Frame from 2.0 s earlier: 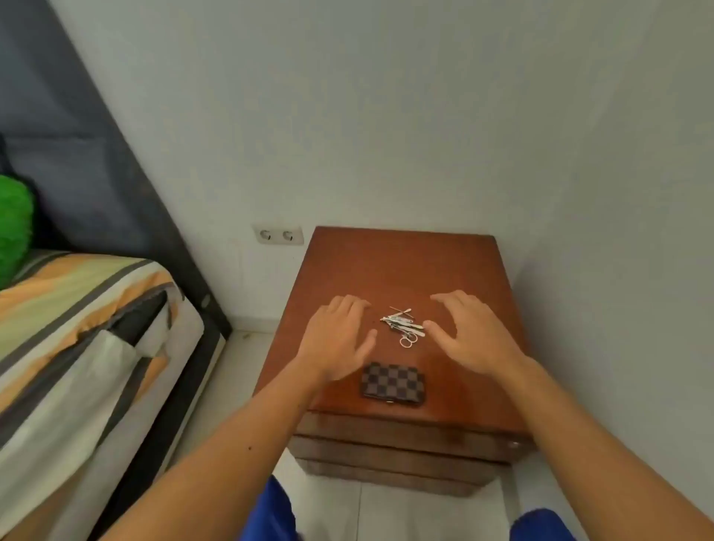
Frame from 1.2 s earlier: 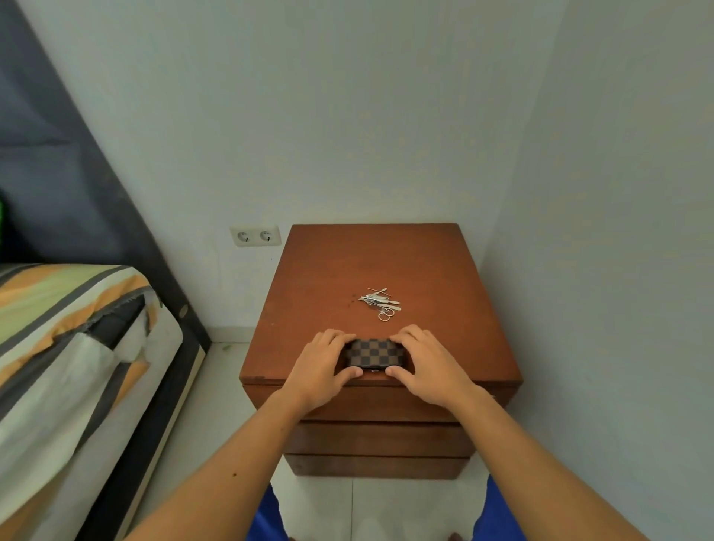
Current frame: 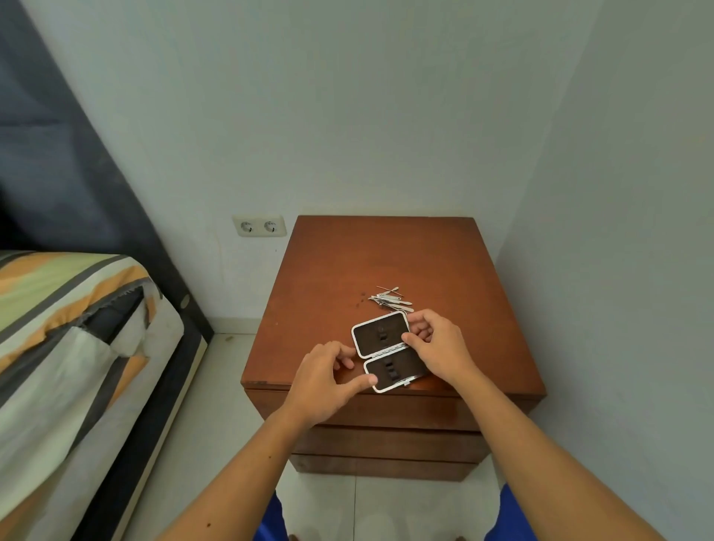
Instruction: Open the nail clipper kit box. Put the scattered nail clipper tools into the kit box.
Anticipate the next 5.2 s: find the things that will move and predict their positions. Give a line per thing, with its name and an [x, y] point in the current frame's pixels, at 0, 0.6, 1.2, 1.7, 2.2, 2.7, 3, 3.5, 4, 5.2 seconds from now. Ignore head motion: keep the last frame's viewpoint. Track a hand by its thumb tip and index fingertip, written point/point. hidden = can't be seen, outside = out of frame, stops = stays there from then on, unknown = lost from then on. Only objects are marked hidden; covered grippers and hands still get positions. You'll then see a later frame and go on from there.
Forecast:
checkered manicure kit case: [389, 351] [376, 353] [394, 358] [385, 360] [388, 375] [380, 355] [378, 357] [379, 360] [389, 362] [375, 356]
silver nail clipper: hidden [379, 314] [379, 314] [379, 314] [381, 325] [374, 300] [382, 338] [381, 353] [387, 363] [387, 363]
silver slanted nail clipper: hidden hidden [384, 299] [384, 299] [384, 299] [384, 299] [384, 299] [384, 299] [384, 299] [393, 329]
left hand: [376, 379]/[360, 354] [348, 329]/[347, 330] [364, 369]/[350, 374] [356, 374]/[342, 380] [354, 352]/[357, 336] [347, 336]/[351, 324] [345, 338]/[350, 327] [348, 339]/[352, 327] [356, 341]/[360, 329] [343, 337]/[347, 325]
right hand: [405, 338]/[405, 324] [408, 362]/[410, 358] [420, 333]/[424, 336] [407, 333]/[412, 336] [391, 321]/[389, 316] [376, 306]/[379, 303] [386, 333]/[388, 325] [383, 366]/[383, 346] [398, 321]/[397, 316] [400, 325]/[387, 318]

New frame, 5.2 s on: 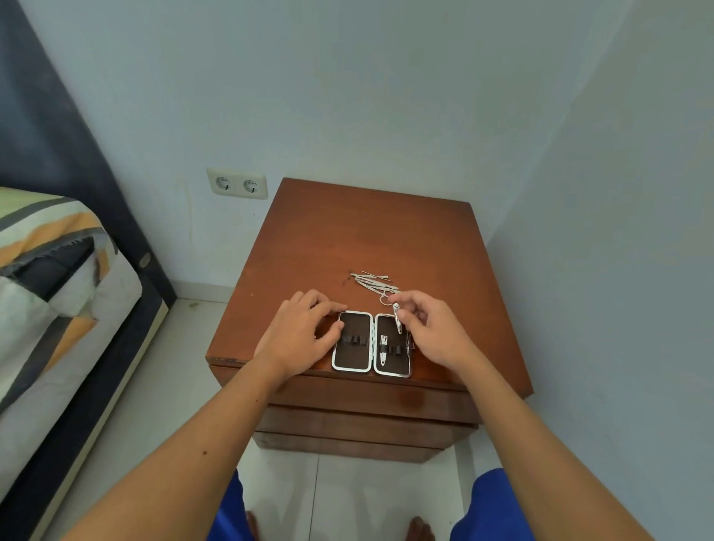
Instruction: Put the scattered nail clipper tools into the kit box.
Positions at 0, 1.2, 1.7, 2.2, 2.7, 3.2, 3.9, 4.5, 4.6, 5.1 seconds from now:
silver slanted nail clipper: [397, 317] [412, 359] stops
small silver scissors: [382, 293] [382, 293] [392, 294] [414, 309] [413, 316] [404, 330] [400, 325] [400, 335] stops
right hand: [401, 313]/[388, 304] [415, 323]/[412, 313] [396, 302]/[403, 292] [422, 296]/[417, 289] [413, 302]/[412, 295] [397, 328]/[396, 313] [392, 324]/[392, 307] [389, 360]/[394, 313] [388, 361]/[393, 313] [395, 359]/[395, 326]

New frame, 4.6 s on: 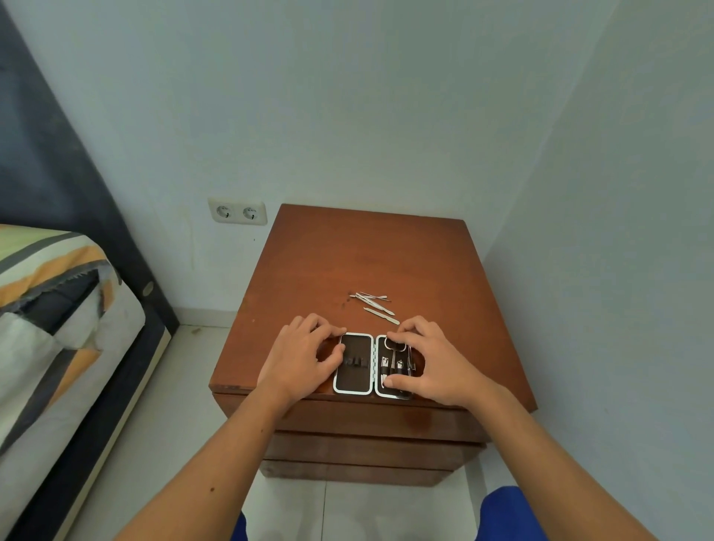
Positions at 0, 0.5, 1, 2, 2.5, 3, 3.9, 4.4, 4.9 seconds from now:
slim metal cuticle tool: [375, 305] [375, 305] [375, 305] [375, 305] [377, 304] [375, 289] [359, 344] [353, 362] [354, 371]
right hand: [383, 379]/[387, 331] [390, 377]/[389, 343] [390, 387]/[385, 352] [396, 378]/[393, 354] [387, 303]/[385, 301] [380, 303]/[382, 295] [360, 339]/[362, 320] [353, 377]/[355, 337] [354, 390]/[358, 346]

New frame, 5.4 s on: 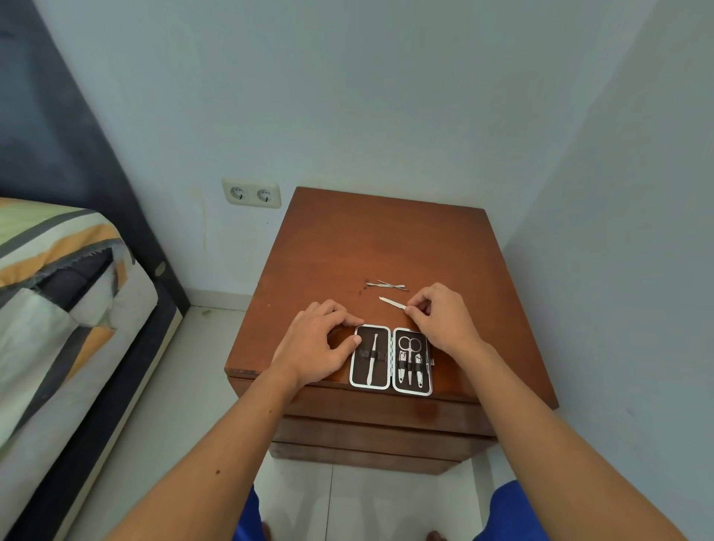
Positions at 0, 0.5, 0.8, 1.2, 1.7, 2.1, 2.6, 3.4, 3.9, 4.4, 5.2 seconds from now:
flat metal nail file: [394, 303] [395, 303] [403, 296] [392, 325] [386, 337] [380, 344] [380, 363] stops
double-ended metal cuticle pusher: [386, 286] [386, 286] [386, 286] [386, 286] [386, 286] [386, 286] [386, 286] [383, 279] [386, 284] [391, 288] [362, 329]
left hand: [358, 334]/[362, 321] [355, 334]/[358, 322] [357, 333]/[360, 320] [359, 332]/[363, 320] [361, 333]/[364, 320] [356, 331]/[360, 319] [357, 335]/[361, 322] [364, 334]/[365, 322] [354, 337]/[354, 326] [351, 334]/[352, 324] [361, 385]/[359, 321]
right hand: [408, 308]/[408, 310] [408, 307]/[409, 295] [419, 288]/[413, 283] [398, 310]/[405, 303] [383, 321]/[385, 315] [377, 348]/[376, 322] [376, 377]/[377, 345] [380, 279]/[375, 279] [372, 285]/[372, 287] [392, 281]/[387, 271] [366, 316]/[367, 311]

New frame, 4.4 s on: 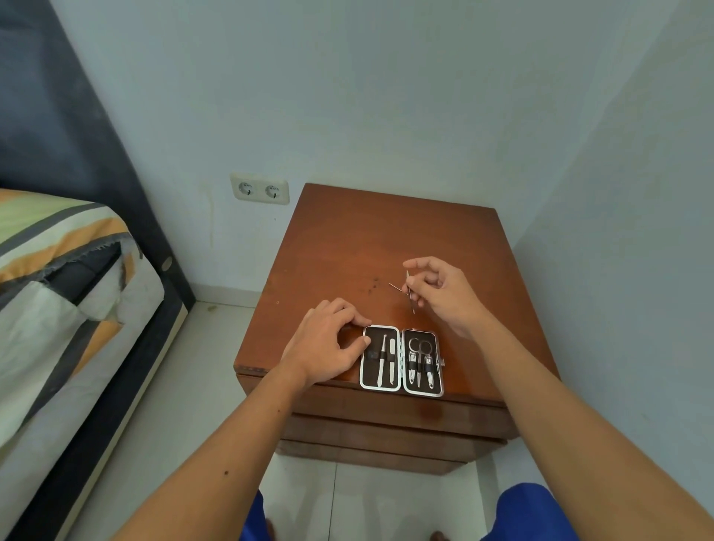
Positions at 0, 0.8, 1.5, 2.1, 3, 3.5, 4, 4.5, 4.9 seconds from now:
double-ended metal cuticle pusher: [409, 290] [380, 332] [374, 345] [372, 361] stops
thin metal ear pick: [395, 287] [395, 287] [395, 287] [395, 287] [407, 287] [403, 304] [397, 328] [386, 329] [384, 346]
left hand: [366, 336]/[368, 325] [377, 388]/[375, 323] [380, 392]/[367, 333] stops
right hand: [409, 282]/[405, 272] [382, 318]/[383, 312] [374, 341]/[371, 320] [371, 382]/[370, 337] [407, 284]/[407, 283] [399, 287]/[399, 291] [393, 311]/[393, 304] [381, 310]/[384, 304] [378, 328]/[383, 320]

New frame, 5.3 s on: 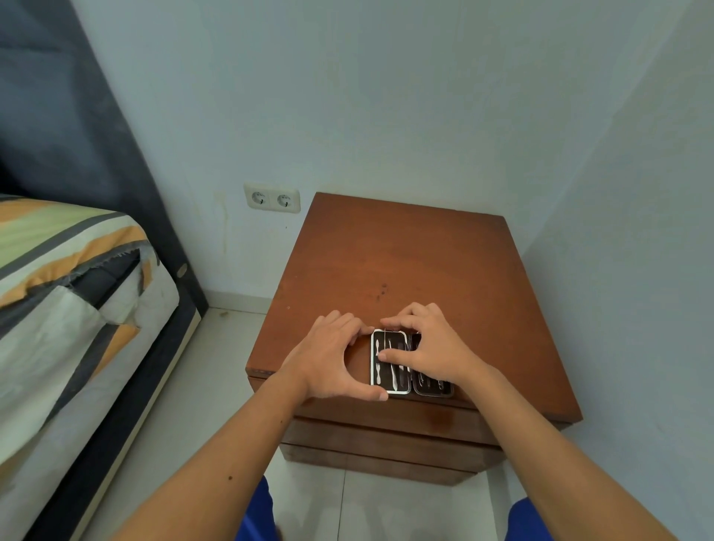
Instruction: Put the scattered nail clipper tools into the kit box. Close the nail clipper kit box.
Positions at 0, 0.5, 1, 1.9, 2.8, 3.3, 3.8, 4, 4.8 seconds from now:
checkered manicure kit case: [411, 365] [402, 361] [405, 361] [404, 360] [404, 350] [405, 373] [403, 353] [411, 341] [409, 356]
thin metal ear pick: [386, 348] [385, 355] [389, 357] [460, 343] [460, 343] [460, 343] [460, 343] [460, 343] hidden
left hand: [390, 393]/[371, 341] [388, 393]/[369, 341] [391, 392]/[372, 339] [383, 394]/[366, 339] [367, 324]/[376, 307] [368, 347]/[376, 332] [375, 326]/[382, 316] [373, 312]/[383, 301] [385, 357]/[385, 333]
right hand: [379, 353]/[380, 321] [381, 367]/[381, 333] [387, 373]/[386, 331] [441, 349]/[441, 330] [427, 387]/[449, 386] [437, 411]/[450, 408] [435, 345]/[427, 334] [449, 325]/[442, 316] [430, 364]/[431, 334]

